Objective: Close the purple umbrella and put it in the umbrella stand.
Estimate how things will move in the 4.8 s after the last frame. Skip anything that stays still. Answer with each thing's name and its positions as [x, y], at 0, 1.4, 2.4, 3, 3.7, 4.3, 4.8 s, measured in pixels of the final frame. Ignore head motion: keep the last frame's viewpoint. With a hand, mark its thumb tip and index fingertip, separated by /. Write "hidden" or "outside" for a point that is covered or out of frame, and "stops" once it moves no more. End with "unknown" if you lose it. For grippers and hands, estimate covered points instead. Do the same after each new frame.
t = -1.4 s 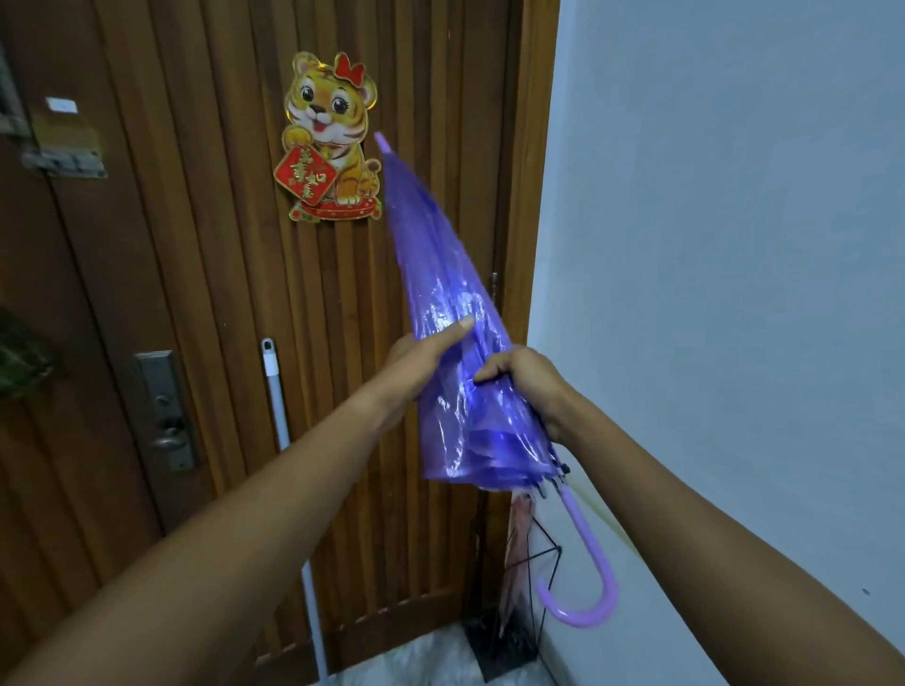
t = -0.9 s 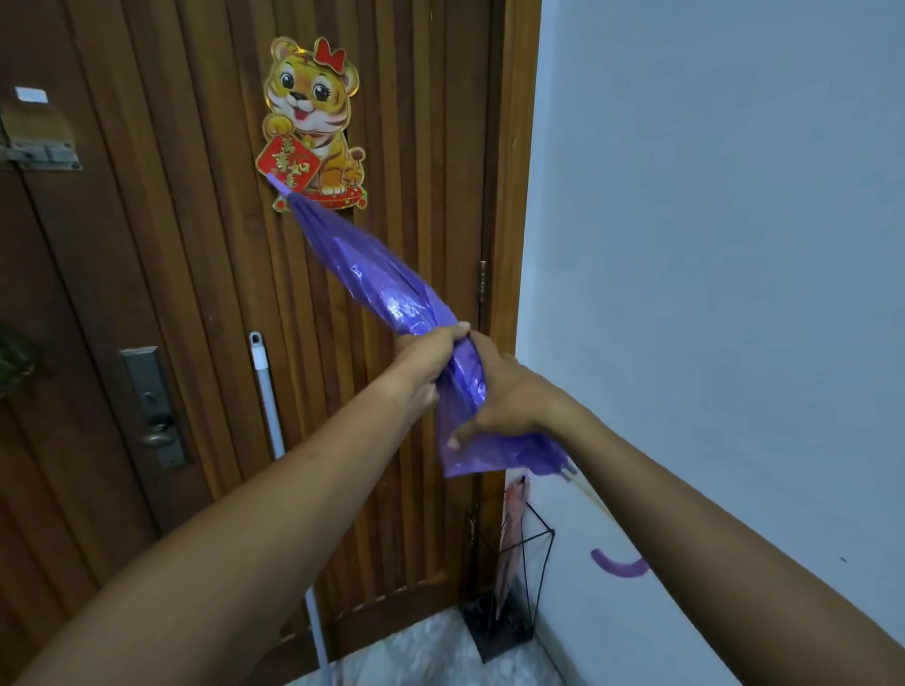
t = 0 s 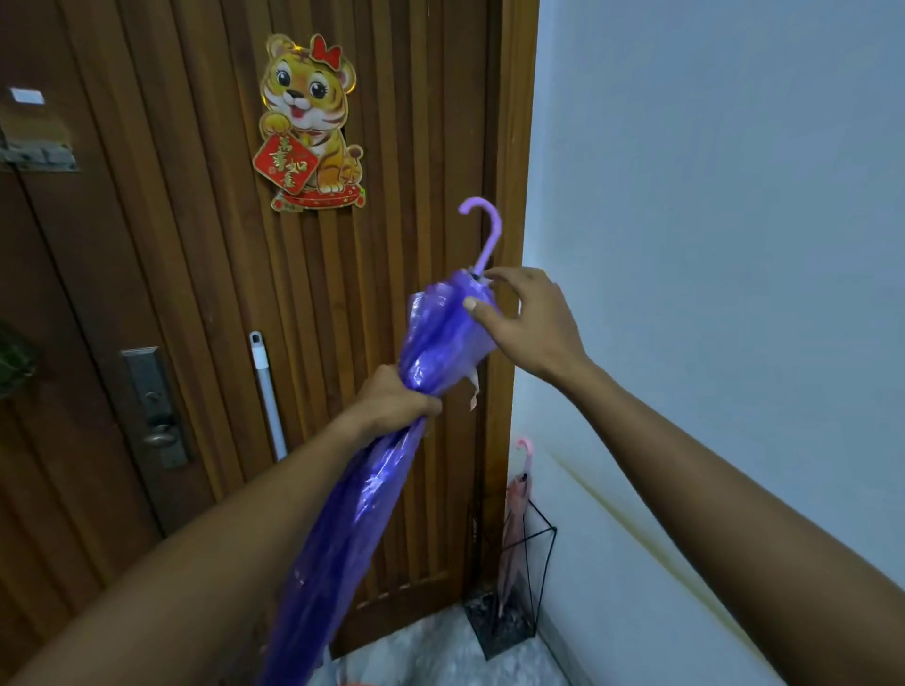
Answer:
purple umbrella: [396, 438] [404, 443] [397, 435] [437, 426] [390, 427] [407, 436] [400, 428]
left hand: [436, 414]/[429, 405] [434, 388]/[481, 397] [419, 401]/[419, 395] [474, 406]/[467, 378] [417, 401]/[418, 386] [457, 391]/[451, 371] [429, 405]/[438, 384]
right hand: [467, 299]/[479, 278] [439, 339]/[442, 361] [442, 347]/[449, 357] [428, 343]/[447, 326] [428, 341]/[432, 347] [422, 347]/[440, 355] [456, 330]/[450, 354]

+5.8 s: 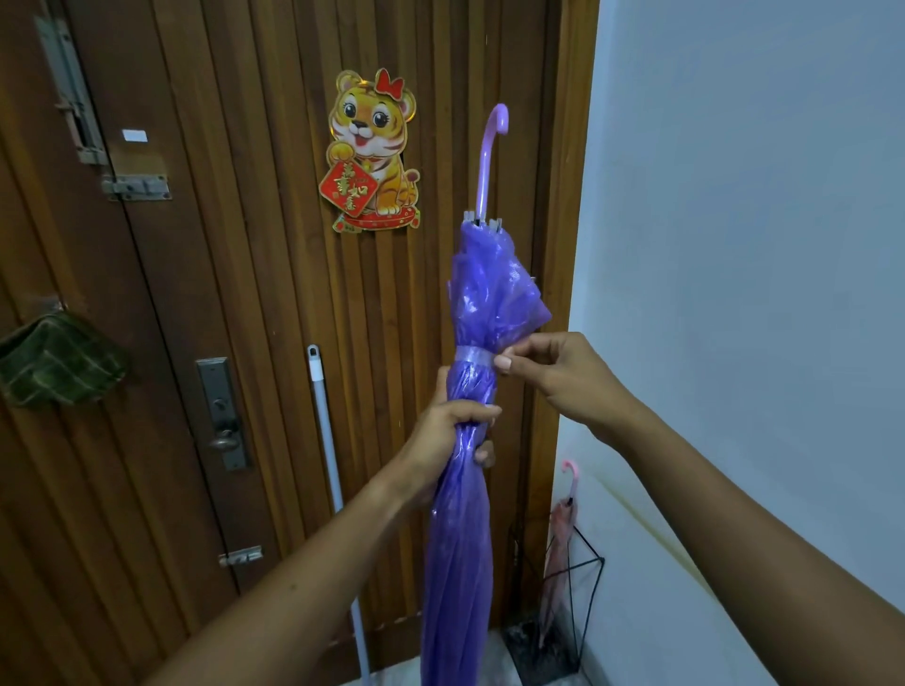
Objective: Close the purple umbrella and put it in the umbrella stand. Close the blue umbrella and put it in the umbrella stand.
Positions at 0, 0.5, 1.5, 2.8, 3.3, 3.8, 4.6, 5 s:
purple umbrella: [465, 441] [474, 447] [481, 450] [584, 426] [550, 433] [539, 500] [534, 496] [539, 503]
left hand: [498, 413]/[485, 375] [493, 397]/[485, 357] [493, 395]/[510, 380] [575, 394]/[575, 383] [550, 440]/[544, 441] [535, 519]/[534, 519] [515, 522]/[517, 520] [454, 563]/[452, 556]
right hand: [498, 355]/[498, 360] [512, 361]/[501, 362] [518, 365]/[515, 365] [584, 401]/[576, 393] [559, 444]/[556, 434] [545, 532]/[546, 524] [547, 519]/[556, 526] [480, 557]/[479, 554]

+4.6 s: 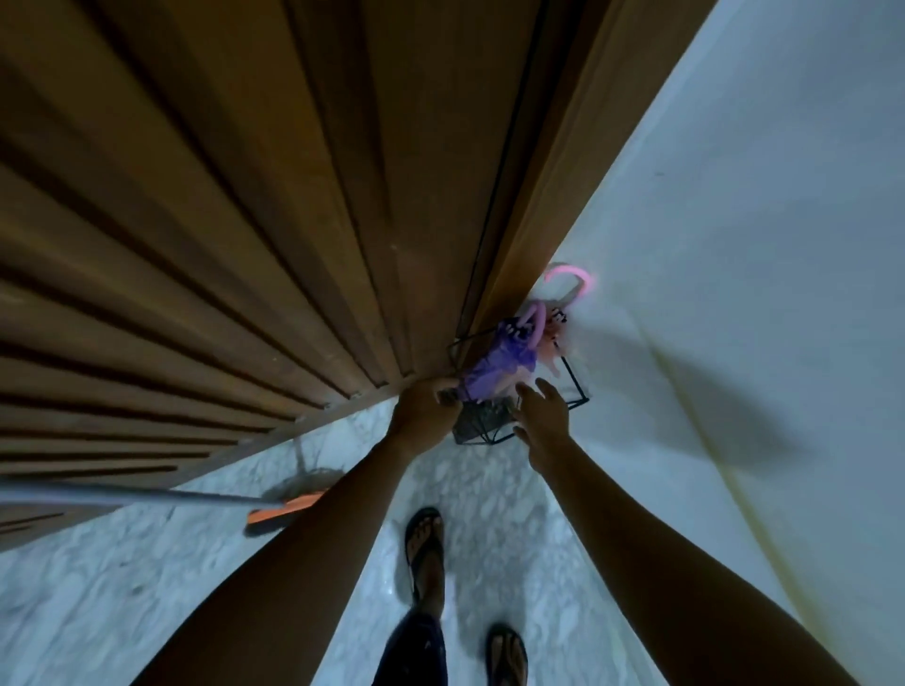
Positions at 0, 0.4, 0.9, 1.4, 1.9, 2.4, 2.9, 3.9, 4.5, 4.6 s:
purple umbrella: [498, 368] [491, 340] stops
left hand: [455, 406]/[458, 389] [294, 684]/[294, 645] outside unknown
right hand: [515, 387]/[529, 381] [365, 611]/[366, 576] outside unknown

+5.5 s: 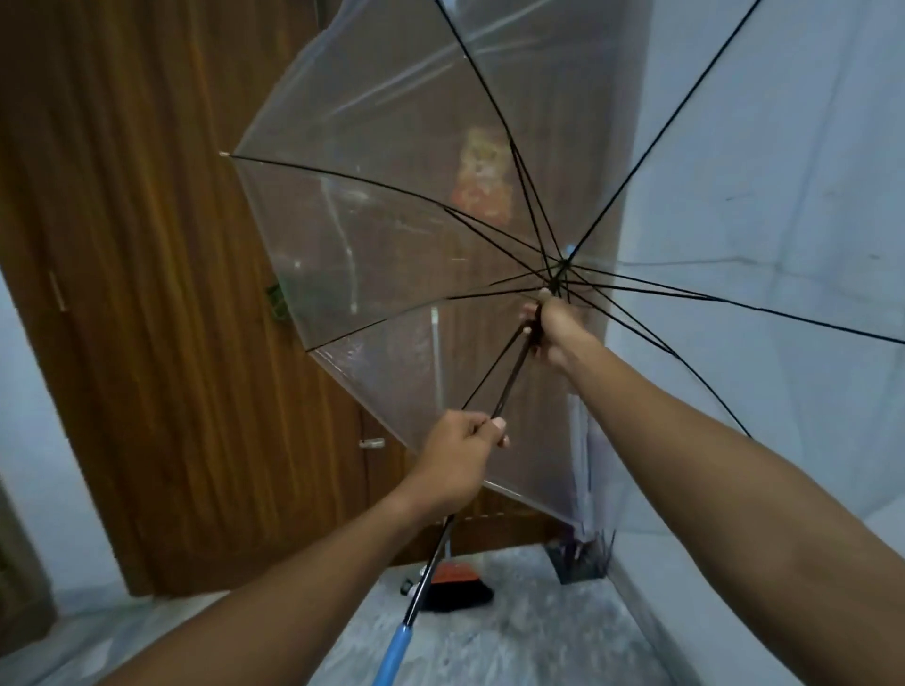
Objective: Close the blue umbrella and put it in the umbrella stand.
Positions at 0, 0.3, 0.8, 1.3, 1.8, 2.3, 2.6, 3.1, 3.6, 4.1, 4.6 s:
translucent blue umbrella: [552, 290] [594, 278] [531, 249] [540, 234] [570, 252] [589, 246] [594, 265] [597, 264] [560, 297] stops
left hand: [499, 414]/[506, 447] [546, 393]/[553, 418] [525, 327]/[529, 344] [530, 327]/[523, 346] [556, 330]/[551, 345] [564, 331]/[561, 346] [567, 331]/[567, 348] [557, 347]/[550, 362] [550, 344]/[554, 358] [539, 354]/[544, 369] [544, 355]/[538, 374]
right hand: [541, 300]/[523, 308] [593, 301]/[584, 305] [551, 279]/[547, 288] [565, 268]/[560, 273] [570, 296]/[568, 302] [583, 291]/[586, 291] [579, 309]/[582, 308] [590, 306]/[588, 305] [553, 333]/[545, 336] [553, 348]/[542, 356] [585, 283]/[585, 311]

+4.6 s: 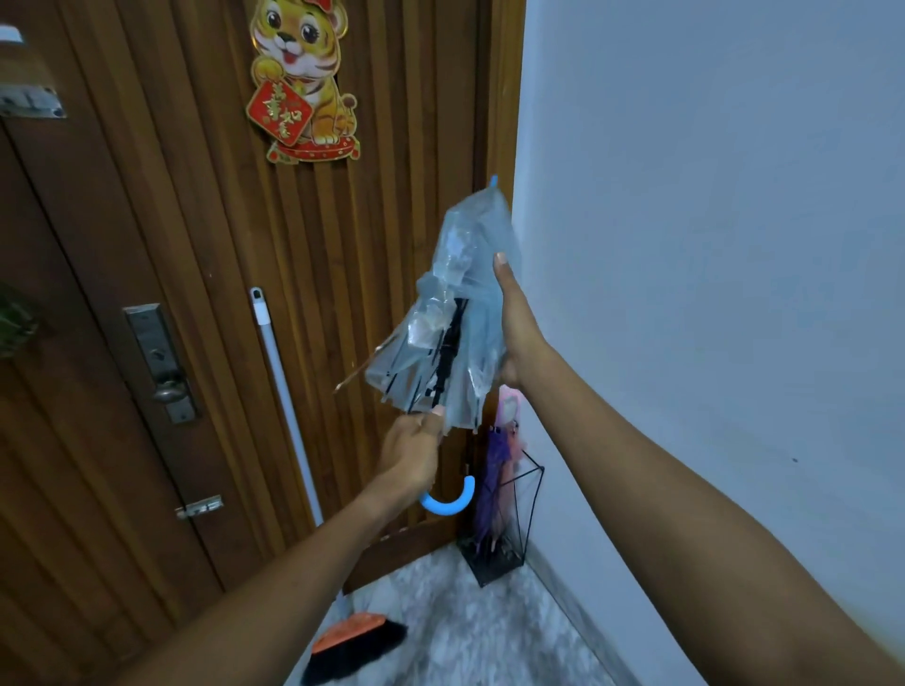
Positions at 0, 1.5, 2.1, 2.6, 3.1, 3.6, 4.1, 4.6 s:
translucent blue umbrella: [455, 322] [421, 322] [413, 334] [429, 352] [391, 389] [394, 398] [396, 400] [401, 395]
left hand: [439, 401]/[432, 444] [438, 312]/[429, 321] [429, 308]/[436, 327] [448, 408]/[433, 303] [431, 359]/[419, 346] [437, 367]/[423, 345] [436, 364]/[420, 344] [436, 359]/[426, 342]
right hand: [496, 264]/[493, 300] [438, 387]/[436, 355] [446, 395]/[431, 329] [482, 374]/[455, 357] [448, 284]/[457, 247] [457, 318]/[463, 332] [478, 328]/[478, 315] [466, 320]/[486, 342]

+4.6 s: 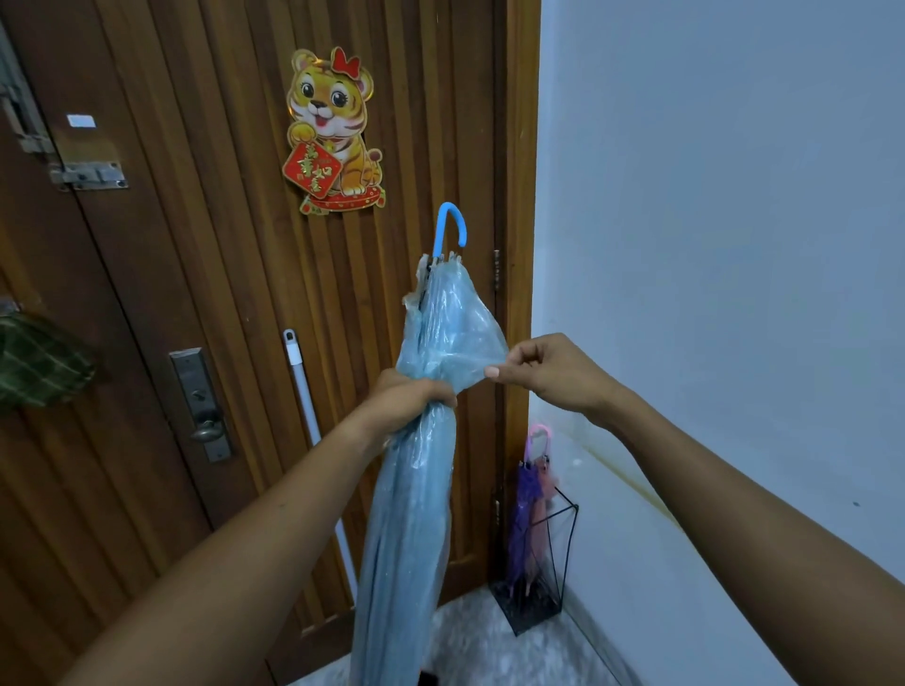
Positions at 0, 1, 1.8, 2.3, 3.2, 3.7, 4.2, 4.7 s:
translucent blue umbrella: [423, 438] [473, 393] [432, 421] [456, 418] [428, 431] [470, 428] [446, 433] [431, 425]
left hand: [456, 402]/[448, 384] [517, 406]/[495, 354] [459, 395]/[452, 378] [486, 400]/[516, 392] [445, 411]/[455, 402] [463, 394]/[492, 392] [477, 407]/[471, 386] [456, 411]/[457, 396]
right hand: [486, 363]/[506, 385] [460, 351]/[468, 335] [480, 354]/[522, 368] [477, 359]/[465, 351] [475, 353]/[507, 375] [479, 347]/[479, 354] [449, 351]/[472, 356] [494, 353]/[504, 369]

